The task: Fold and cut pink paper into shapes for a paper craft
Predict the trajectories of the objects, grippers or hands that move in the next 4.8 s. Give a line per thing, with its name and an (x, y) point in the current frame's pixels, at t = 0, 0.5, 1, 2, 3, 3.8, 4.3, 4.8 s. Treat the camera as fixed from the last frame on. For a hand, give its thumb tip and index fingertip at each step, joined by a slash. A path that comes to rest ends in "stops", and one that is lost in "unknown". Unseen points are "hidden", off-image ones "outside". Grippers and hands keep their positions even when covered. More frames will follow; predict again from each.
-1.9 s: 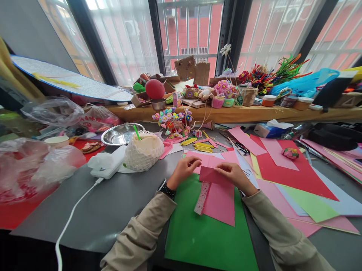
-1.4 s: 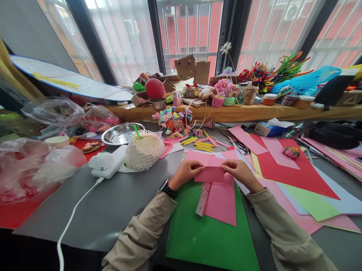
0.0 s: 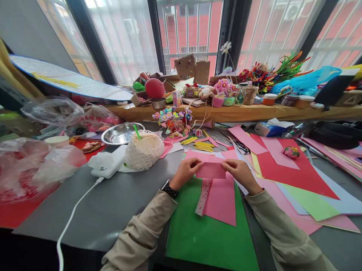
small pink paper piece: (211, 171) (213, 175) (215, 174) (206, 171) (211, 163) (213, 163) (211, 164) (213, 166)
left hand: (204, 163)/(204, 167) (206, 167)/(206, 170) (197, 157)/(199, 160) (201, 162)/(200, 165) (207, 166)/(207, 153) (215, 172)/(211, 153) (216, 174)/(210, 153) (209, 166)/(207, 154)
right hand: (223, 164)/(220, 169) (223, 163)/(220, 166) (219, 167)/(218, 170) (221, 165)/(218, 168) (214, 167)/(214, 174) (215, 166)/(218, 174) (214, 167)/(217, 173) (219, 163)/(218, 161)

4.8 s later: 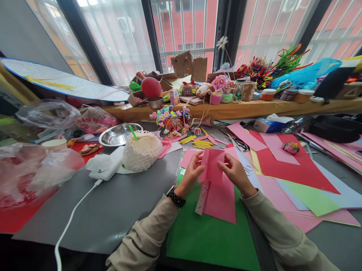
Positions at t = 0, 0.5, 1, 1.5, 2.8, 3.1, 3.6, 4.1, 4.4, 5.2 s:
small pink paper piece: (212, 165) (214, 170) (220, 171) (221, 172) (223, 174) (223, 173) (223, 173) (220, 181) (219, 177) (222, 178)
left hand: (207, 165)/(206, 153) (209, 163)/(212, 161) (216, 163)/(218, 162) (217, 165)/(219, 164) (218, 167)/(220, 166) (217, 166)/(219, 166) (217, 165)/(219, 166) (214, 161)/(214, 162) (215, 163)/(215, 165) (215, 166)/(218, 164)

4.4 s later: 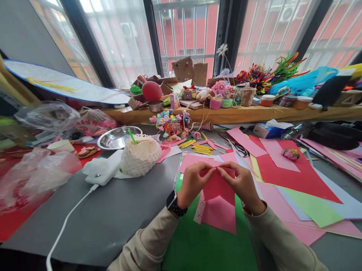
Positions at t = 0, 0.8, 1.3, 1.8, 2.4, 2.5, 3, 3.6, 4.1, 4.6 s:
right hand: (220, 170)/(218, 169) (221, 172)/(218, 171) (222, 172)/(219, 172) (223, 172)/(220, 172) (220, 171)/(218, 171) (219, 170)/(217, 172) (219, 169)/(217, 175) (218, 169)/(223, 176) (217, 169)/(219, 174) (217, 169)/(217, 172)

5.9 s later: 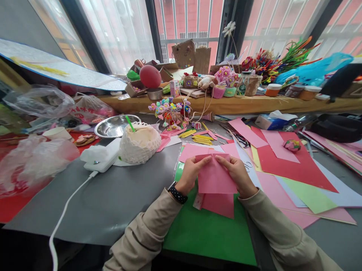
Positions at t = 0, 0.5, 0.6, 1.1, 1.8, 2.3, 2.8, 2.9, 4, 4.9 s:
small pink paper piece: (215, 175) (216, 175) (215, 175) (215, 174) (215, 174) (214, 173) (214, 172) (213, 171) (214, 167) (214, 167)

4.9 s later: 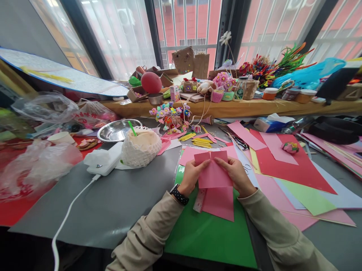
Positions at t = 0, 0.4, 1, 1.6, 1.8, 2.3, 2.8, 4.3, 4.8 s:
small pink paper piece: (213, 169) (213, 167) (213, 167) (212, 167) (214, 168) (213, 168) (213, 165) (212, 160) (212, 161)

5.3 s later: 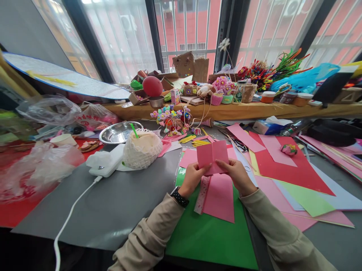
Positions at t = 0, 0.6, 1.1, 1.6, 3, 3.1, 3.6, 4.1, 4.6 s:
small pink paper piece: (214, 158) (226, 152) (216, 158) (217, 165) (213, 162) (214, 164) (211, 159) (208, 159) (205, 162)
left hand: (211, 165)/(211, 168) (205, 158)/(207, 166) (204, 159)/(202, 153) (210, 163)/(211, 167) (209, 164)/(208, 166) (209, 164)/(208, 165) (209, 163)/(211, 168) (206, 159)/(208, 167) (204, 157)/(205, 163)
right hand: (217, 161)/(217, 165) (224, 155)/(222, 157) (218, 159)/(214, 165) (220, 160)/(215, 160) (221, 160)/(220, 162) (220, 162)/(217, 162) (221, 160)/(217, 153) (218, 163)/(212, 153) (214, 169)/(205, 161)

